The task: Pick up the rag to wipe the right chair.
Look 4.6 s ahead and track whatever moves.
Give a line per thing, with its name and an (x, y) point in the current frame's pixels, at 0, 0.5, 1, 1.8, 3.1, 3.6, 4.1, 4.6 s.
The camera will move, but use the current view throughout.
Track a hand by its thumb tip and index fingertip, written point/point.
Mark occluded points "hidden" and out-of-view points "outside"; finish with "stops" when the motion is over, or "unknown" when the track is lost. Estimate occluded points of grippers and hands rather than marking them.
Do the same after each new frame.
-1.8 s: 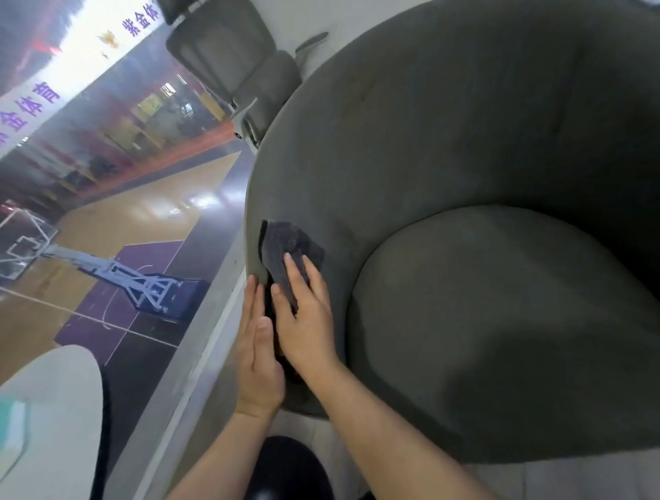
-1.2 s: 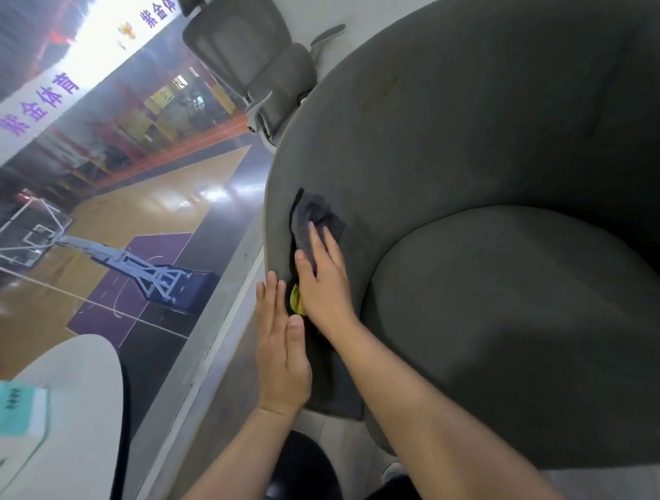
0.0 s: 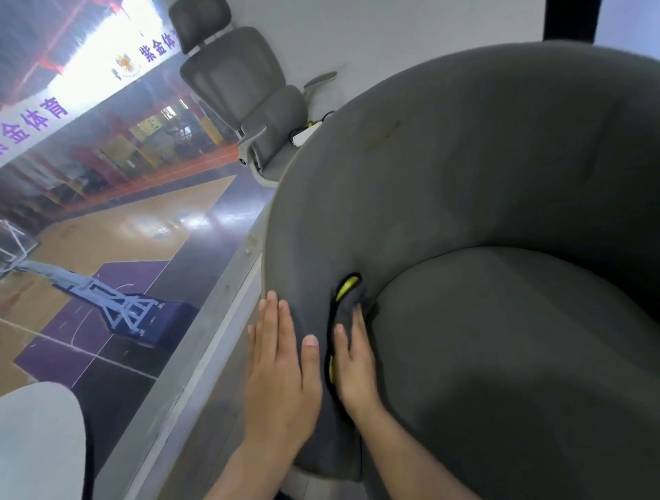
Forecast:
gray and yellow rag: (346, 307) (365, 296) (328, 171) (340, 129) (382, 250) (385, 137) (404, 227) (394, 161)
left hand: (309, 336)/(284, 297) (299, 232)/(279, 205) (301, 230)/(283, 204) (303, 186)/(289, 165) (307, 191)/(291, 165) (331, 153)/(308, 134) stops
right hand: (339, 322)/(352, 295) (352, 303)/(359, 289) (314, 198)/(328, 171) (321, 160)/(334, 130) (364, 260)/(376, 245) (390, 168)/(376, 130) (406, 245)/(396, 224) (405, 196)/(388, 157)

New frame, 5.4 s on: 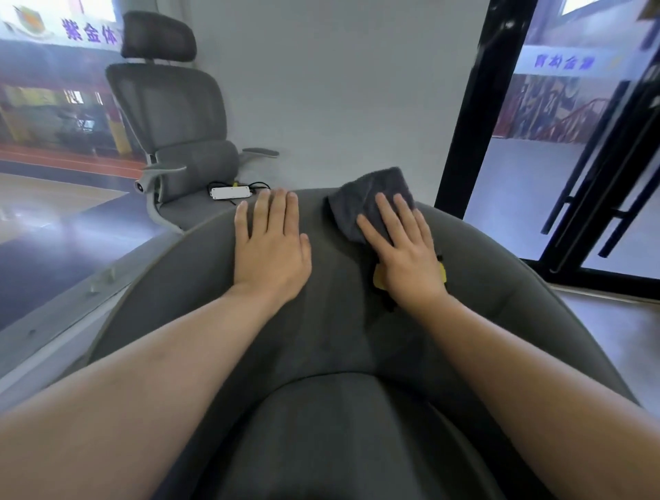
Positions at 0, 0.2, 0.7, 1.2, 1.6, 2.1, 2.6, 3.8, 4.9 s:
gray and yellow rag: (376, 214) (373, 343) (405, 203) (341, 302) (336, 230) (319, 246) (305, 269) (288, 283) (422, 261)
left hand: (300, 234)/(284, 195) (301, 237)/(288, 196) (304, 237)/(290, 196) (292, 235)/(289, 198) (276, 229)/(282, 197) (262, 232)/(261, 199) (259, 232)/(261, 199) (260, 232)/(261, 199) (306, 253)/(300, 206)
right hand: (387, 250)/(366, 215) (389, 364)/(365, 347) (411, 235)/(391, 204) (351, 330)/(328, 306) (334, 267)/(325, 227) (319, 253)/(317, 226) (308, 279)/(293, 249) (285, 271)/(282, 250) (417, 272)/(401, 242)

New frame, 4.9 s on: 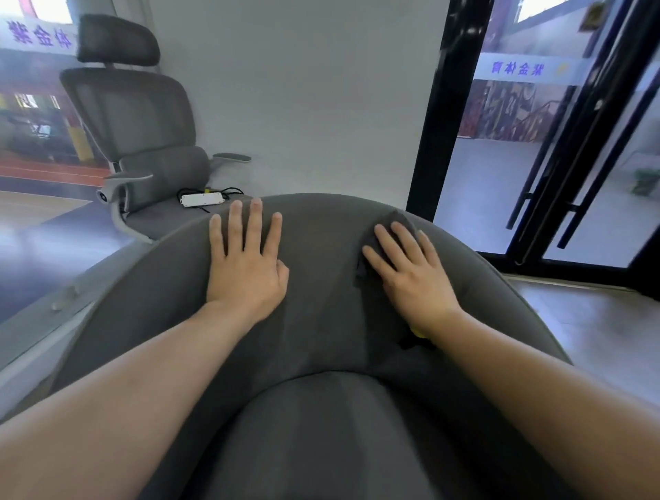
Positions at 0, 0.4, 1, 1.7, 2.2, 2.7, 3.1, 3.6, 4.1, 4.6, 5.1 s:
gray and yellow rag: (392, 263) (395, 346) (404, 384) (436, 389) (464, 292) (460, 436) (461, 306) (485, 476) (493, 441) outside outside
left hand: (279, 260)/(271, 214) (339, 394)/(351, 360) (364, 478)/(357, 452) (359, 468)/(355, 443) (360, 473)/(353, 443) (357, 474)/(353, 442) (358, 474)/(353, 444) (356, 473)/(351, 442) outside outside outside
right hand: (388, 273)/(371, 246) (403, 359)/(404, 359) (403, 410)/(387, 386) (432, 415)/(431, 403) (455, 291)/(438, 262) (458, 457)/(456, 443) (438, 292)/(421, 267) outside/(474, 481) (474, 469)/(464, 438) (471, 483)/(438, 441) outside

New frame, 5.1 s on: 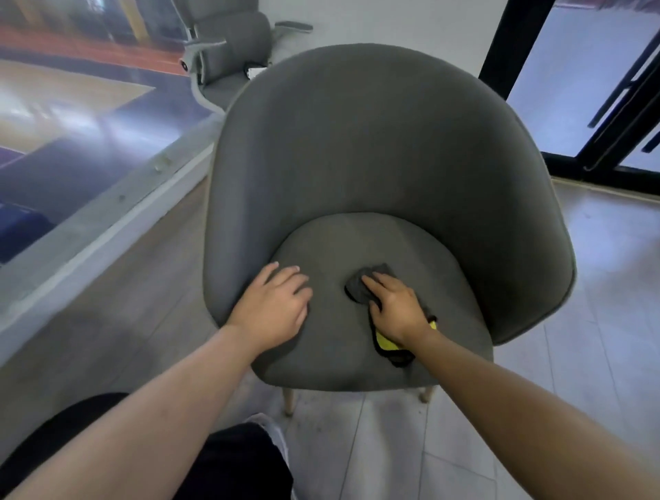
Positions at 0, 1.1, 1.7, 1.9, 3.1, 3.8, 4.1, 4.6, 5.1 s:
gray and yellow rag: (382, 309) (438, 413) (562, 232) (562, 239) (527, 173) (479, 116) (505, 143) (451, 96) (417, 83)
left hand: (300, 303)/(299, 302) (353, 358)/(344, 359) (499, 229)/(473, 242) (495, 199)/(489, 201) (492, 97)/(497, 90) (452, 68)/(451, 67) (426, 62)/(426, 52) (338, 58)/(326, 54) (328, 59)/(312, 57)
right hand: (373, 308)/(365, 283) (441, 401)/(408, 387) (554, 195)/(595, 181) (542, 234)/(599, 203) (521, 160)/(561, 143) (481, 87)/(500, 83) (509, 118)/(531, 109) (456, 53)/(466, 66) (422, 33)/(425, 55)

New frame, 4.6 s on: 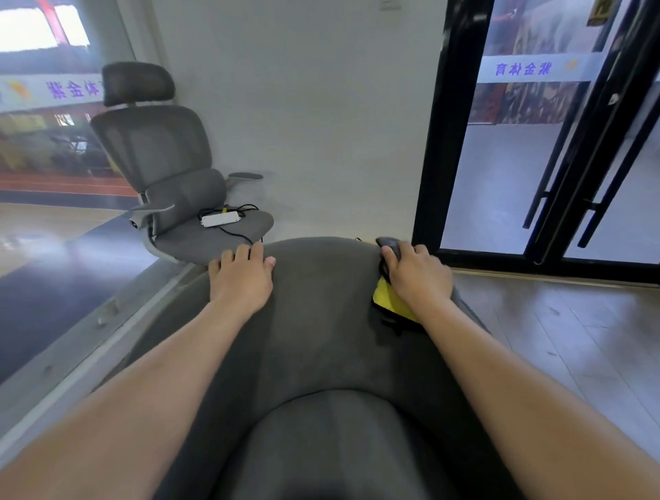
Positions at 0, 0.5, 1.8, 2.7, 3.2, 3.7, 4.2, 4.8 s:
gray and yellow rag: (393, 281) (356, 267) (142, 358) outside (146, 340) (166, 322) outside (61, 481)
left hand: (268, 258)/(256, 249) (257, 262)/(241, 256) (23, 440)/(54, 431) outside (84, 402)/(76, 386) (32, 417)/(70, 413) outside outside
right hand: (389, 247)/(402, 249) (350, 227)/(360, 238) (83, 341)/(107, 346) outside (95, 323)/(114, 310) (113, 302)/(129, 301) outside outside/(12, 480)

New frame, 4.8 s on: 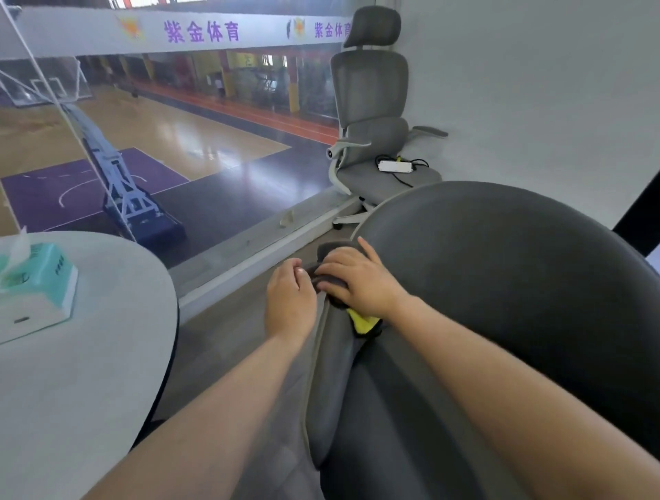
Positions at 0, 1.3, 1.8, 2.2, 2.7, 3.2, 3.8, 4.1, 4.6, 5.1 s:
gray and yellow rag: (345, 283) outside outside outside (517, 446) (403, 437) (330, 441) outside outside hidden
gray upholstered tub chair: (474, 345) (474, 345) (474, 345) (444, 347) (385, 302) (352, 296) (373, 298) stops
left hand: (295, 269)/(298, 261) (497, 370)/(506, 344) outside/(475, 471) outside/(474, 498) (324, 420)/(355, 397) (324, 395)/(323, 402) (331, 350)/(340, 336) (198, 393)/(193, 392) outside unknown
right hand: (323, 282)/(320, 271) outside outside outside (500, 420)/(531, 413) (395, 413)/(416, 395) (366, 418)/(384, 363) (291, 416)/(284, 400) outside unknown

